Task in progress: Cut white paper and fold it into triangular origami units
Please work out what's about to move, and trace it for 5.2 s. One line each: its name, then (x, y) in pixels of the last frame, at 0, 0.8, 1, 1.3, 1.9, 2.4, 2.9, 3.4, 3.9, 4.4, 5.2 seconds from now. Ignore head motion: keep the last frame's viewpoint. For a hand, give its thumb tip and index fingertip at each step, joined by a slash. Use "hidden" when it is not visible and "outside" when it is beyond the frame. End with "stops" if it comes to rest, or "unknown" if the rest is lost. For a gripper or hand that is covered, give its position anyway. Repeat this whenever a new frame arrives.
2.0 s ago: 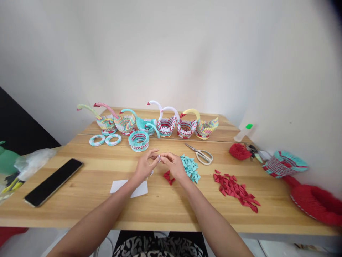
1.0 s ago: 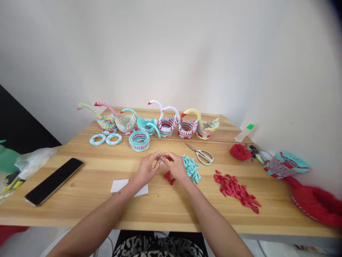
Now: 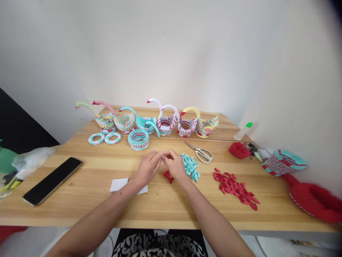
left hand: (160, 159)/(164, 153) (159, 157)/(161, 152) (162, 160)/(164, 160) (160, 157)/(163, 157) (160, 155)/(159, 159) (157, 154)/(157, 157) (157, 154)/(157, 161) (159, 155)/(159, 159) (158, 155)/(158, 160) (160, 159)/(160, 162) (158, 155)/(158, 161)
right hand: (163, 156)/(161, 156) (168, 154)/(164, 146) (167, 154)/(161, 146) (165, 156)/(160, 149) (161, 156)/(159, 151) (159, 157)/(158, 152) (162, 155)/(160, 156) (162, 155)/(160, 157) (162, 156)/(160, 156) (163, 160)/(162, 164) (162, 157)/(159, 156)

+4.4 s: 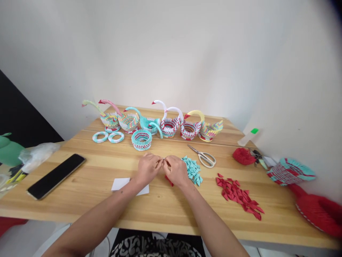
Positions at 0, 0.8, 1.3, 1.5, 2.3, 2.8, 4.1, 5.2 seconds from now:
right hand: (166, 161)/(165, 166) (165, 158)/(162, 158) (165, 159)/(162, 158) (164, 159)/(162, 159) (166, 156)/(164, 157) (167, 156)/(166, 158) (167, 158)/(163, 156) (166, 158)/(164, 159)

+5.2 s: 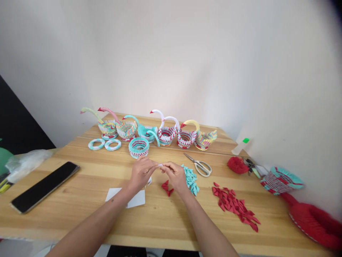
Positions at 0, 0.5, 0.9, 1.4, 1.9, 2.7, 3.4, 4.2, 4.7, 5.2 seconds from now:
white-handled scissors: (198, 165) (198, 165) (198, 165) (198, 165) (198, 165) (198, 165) (196, 168) (178, 197) stops
right hand: (162, 167)/(160, 168) (162, 167)/(162, 170) (164, 167)/(162, 168) (163, 168)/(160, 166) (164, 168)/(161, 169) (170, 162)/(166, 162) (201, 174)/(197, 164) (184, 207)/(176, 190) (181, 202)/(173, 189) (182, 204)/(174, 190)

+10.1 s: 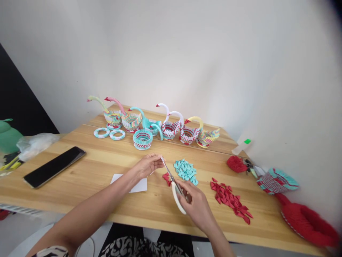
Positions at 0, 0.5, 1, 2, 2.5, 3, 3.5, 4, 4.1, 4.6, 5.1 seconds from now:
small folded white paper unit: (162, 158) (162, 158) (162, 158) (162, 158) (162, 158) (162, 158) (160, 155) (161, 157) (161, 157) (163, 159) (153, 147)
white-handled scissors: (175, 185) (175, 184) (176, 184) (176, 183) (176, 181) (176, 181) (177, 182) (175, 182) (175, 181) (174, 181) (199, 160)
left hand: (162, 156)/(161, 158) (161, 156)/(161, 157) (162, 156)/(161, 158) (162, 156)/(161, 158) (160, 155)/(160, 156) (160, 157)/(160, 157) (158, 153)/(158, 153) (159, 154)/(160, 155) (159, 154)/(160, 155) (162, 156)/(161, 156) (153, 145)/(153, 145)
right hand: (181, 193)/(174, 180) (180, 192)/(174, 179) (180, 191)/(175, 179) (175, 184)/(170, 175) (179, 187)/(173, 175) (179, 186)/(172, 175) (180, 186)/(173, 176) (179, 186)/(172, 176) (179, 186)/(172, 176) (178, 185)/(172, 174) (199, 163)/(198, 157)

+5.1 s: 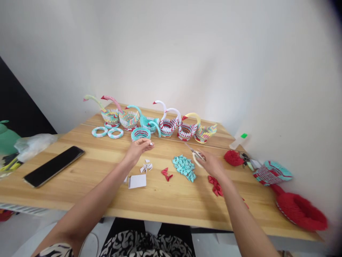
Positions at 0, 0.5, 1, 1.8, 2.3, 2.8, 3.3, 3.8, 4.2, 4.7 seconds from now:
small folded white paper unit: (151, 143) (147, 161) (147, 161) hidden hidden hidden hidden hidden hidden hidden
small white paper rectangle: (138, 181) (138, 181) (138, 181) (137, 181) (155, 157) (159, 154) (161, 156) stops
left hand: (151, 142)/(151, 142) (148, 156)/(148, 157) (132, 161)/(133, 160) (153, 157)/(156, 156) (153, 154)/(152, 160) (159, 152)/(156, 157) (160, 155)/(159, 161) (160, 159)/(161, 158) (159, 158)/(159, 161) (159, 158)/(158, 161)
right hand: (197, 158)/(196, 152) (187, 171)/(179, 162) (178, 250)/outside (141, 185)/(141, 187) (159, 156)/(159, 158) (167, 154)/(164, 151) (166, 157)/(166, 159) (165, 156)/(164, 155) (165, 156)/(164, 157) (165, 156)/(164, 159)

